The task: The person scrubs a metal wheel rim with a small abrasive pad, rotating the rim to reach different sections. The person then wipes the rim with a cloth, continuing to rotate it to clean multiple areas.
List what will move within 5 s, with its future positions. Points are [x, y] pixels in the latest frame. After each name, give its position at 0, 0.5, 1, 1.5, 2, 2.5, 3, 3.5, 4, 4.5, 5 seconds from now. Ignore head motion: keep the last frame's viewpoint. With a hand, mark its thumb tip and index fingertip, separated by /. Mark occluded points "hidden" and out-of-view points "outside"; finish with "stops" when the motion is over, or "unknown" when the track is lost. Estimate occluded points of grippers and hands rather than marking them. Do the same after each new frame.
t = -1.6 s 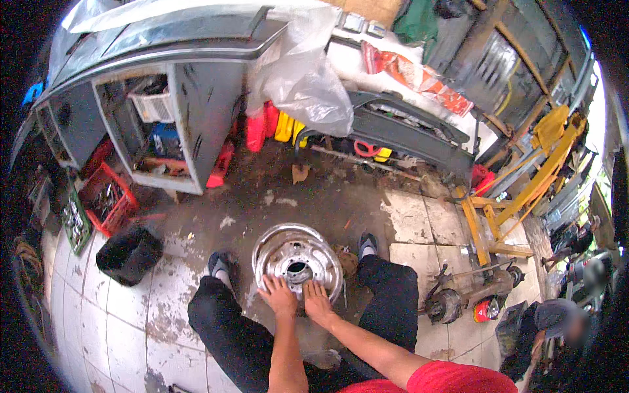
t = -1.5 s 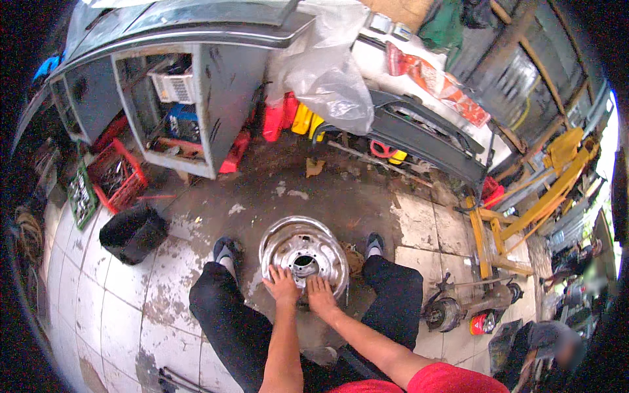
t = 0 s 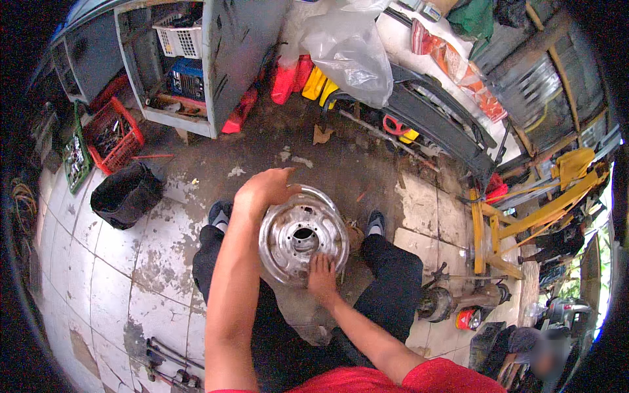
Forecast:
small brown abrasive pad: [319, 259] [314, 259] [307, 256] [305, 251] [295, 254] [300, 253] [300, 252] [298, 247] [296, 242] stops
left hand: [297, 191]/[287, 169] [278, 189]/[271, 172] [290, 192]/[281, 174] [295, 192]/[284, 178] [295, 194]/[283, 181] [295, 194]/[283, 183] [296, 194]/[283, 183] [294, 194]/[282, 184] [296, 198]/[285, 182] [293, 199]/[284, 191] [298, 197]/[290, 185]
right hand: [310, 271]/[315, 256] [312, 270]/[314, 255] [310, 268]/[308, 253] [304, 267]/[303, 251] [301, 269]/[296, 253] [307, 267]/[302, 251] [301, 266]/[298, 249] [299, 262]/[296, 245] [297, 260]/[293, 242] stops

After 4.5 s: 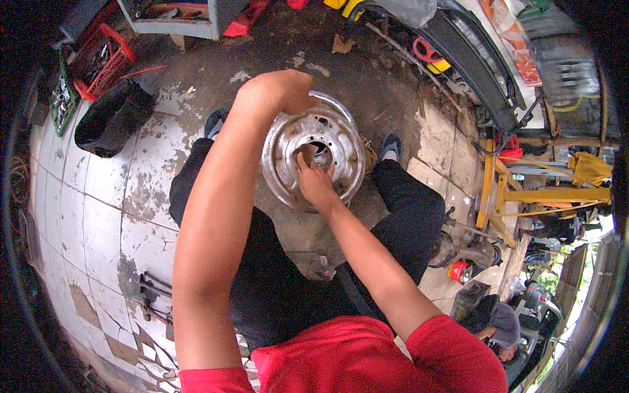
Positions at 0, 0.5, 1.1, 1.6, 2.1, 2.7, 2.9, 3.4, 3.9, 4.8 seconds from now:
small brown abrasive pad: [307, 154] [307, 154] [311, 170] [312, 170] [312, 170] [329, 155] [330, 148] [300, 135] [294, 178] [292, 177]
left hand: [312, 105]/[301, 95] [320, 103]/[310, 89] [331, 108]/[319, 93] [329, 109]/[315, 98] [326, 108]/[317, 100] [318, 106]/[300, 98] [320, 121]/[310, 107] [306, 136]/[300, 127] [301, 195]/[295, 174] [300, 194]/[297, 171]
right hand: [303, 174]/[302, 156] [305, 175]/[304, 153] [309, 184]/[306, 166] [310, 184]/[307, 167] [316, 187]/[309, 167] [339, 159]/[335, 154] [348, 148]/[339, 143] [355, 128]/[354, 121] [325, 171]/[326, 166] [328, 174]/[327, 162]

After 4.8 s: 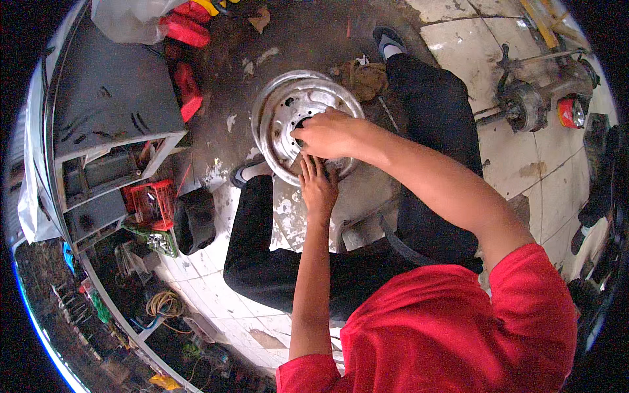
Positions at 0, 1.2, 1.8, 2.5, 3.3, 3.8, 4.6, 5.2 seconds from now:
small brown abrasive pad: [313, 160] [311, 155] [310, 149] [303, 144] [302, 144] [299, 142] [312, 151] [313, 152]
left hand: [331, 167]/[313, 152] [333, 162]/[313, 145] [334, 159]/[314, 141] [325, 156]/[310, 140] [321, 157]/[307, 142] [316, 153]/[304, 138] [327, 169]/[315, 150] [328, 168]/[315, 152]
right hand: [308, 152]/[306, 139] [313, 153]/[305, 135] [313, 147]/[306, 136] [313, 153]/[307, 140] [315, 151]/[309, 136] [314, 150]/[307, 138] [311, 147]/[310, 136] [314, 143]/[305, 125]

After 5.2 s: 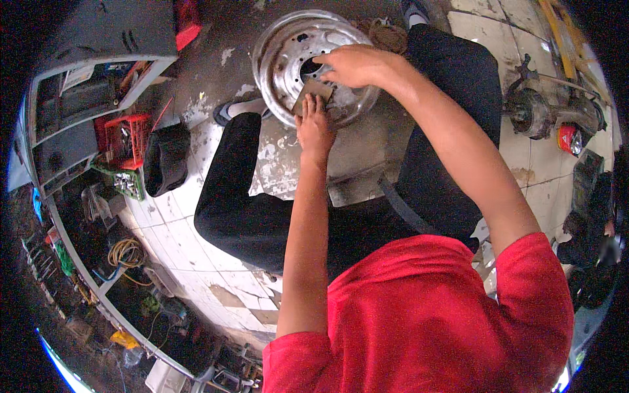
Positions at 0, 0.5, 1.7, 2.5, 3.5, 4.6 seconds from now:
small brown abrasive pad: [313, 96] [310, 94] [308, 93] [314, 99] [301, 90] [298, 86]
left hand: [327, 115]/[316, 97] [322, 115]/[315, 95] [323, 110]/[316, 90] [338, 115]/[320, 91] [324, 107]/[302, 90] [318, 104]/[302, 88]

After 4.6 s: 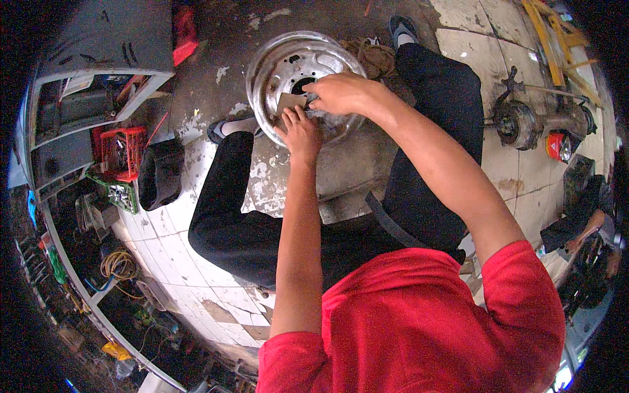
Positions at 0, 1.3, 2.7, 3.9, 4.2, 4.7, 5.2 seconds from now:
right hand: [314, 107]/[308, 90] [310, 106]/[310, 96] [308, 109]/[299, 92] [332, 70]/[325, 48] [330, 73]/[321, 51] [325, 78]/[317, 55] [323, 81]/[314, 60]

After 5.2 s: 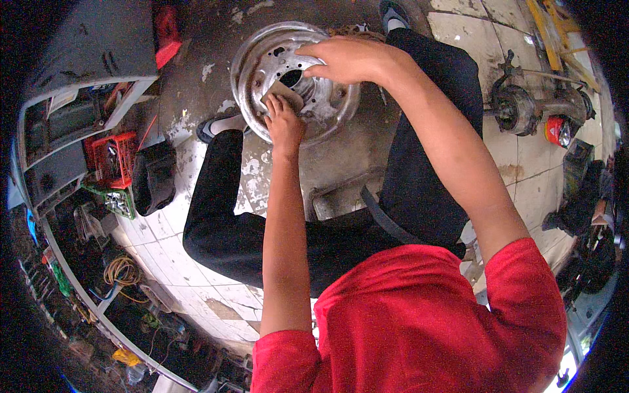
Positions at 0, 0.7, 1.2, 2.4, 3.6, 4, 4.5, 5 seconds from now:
small brown abrasive pad: [282, 96] [283, 96] [283, 94] [284, 97] [281, 99] [281, 98] [288, 104] [289, 108]
left hand: [293, 117]/[278, 96] [290, 117]/[278, 96] [291, 114]/[279, 94] [296, 110]/[278, 91] [308, 106]/[282, 92] [314, 107]/[280, 90] [327, 117]/[292, 97] [333, 123]/[296, 101]

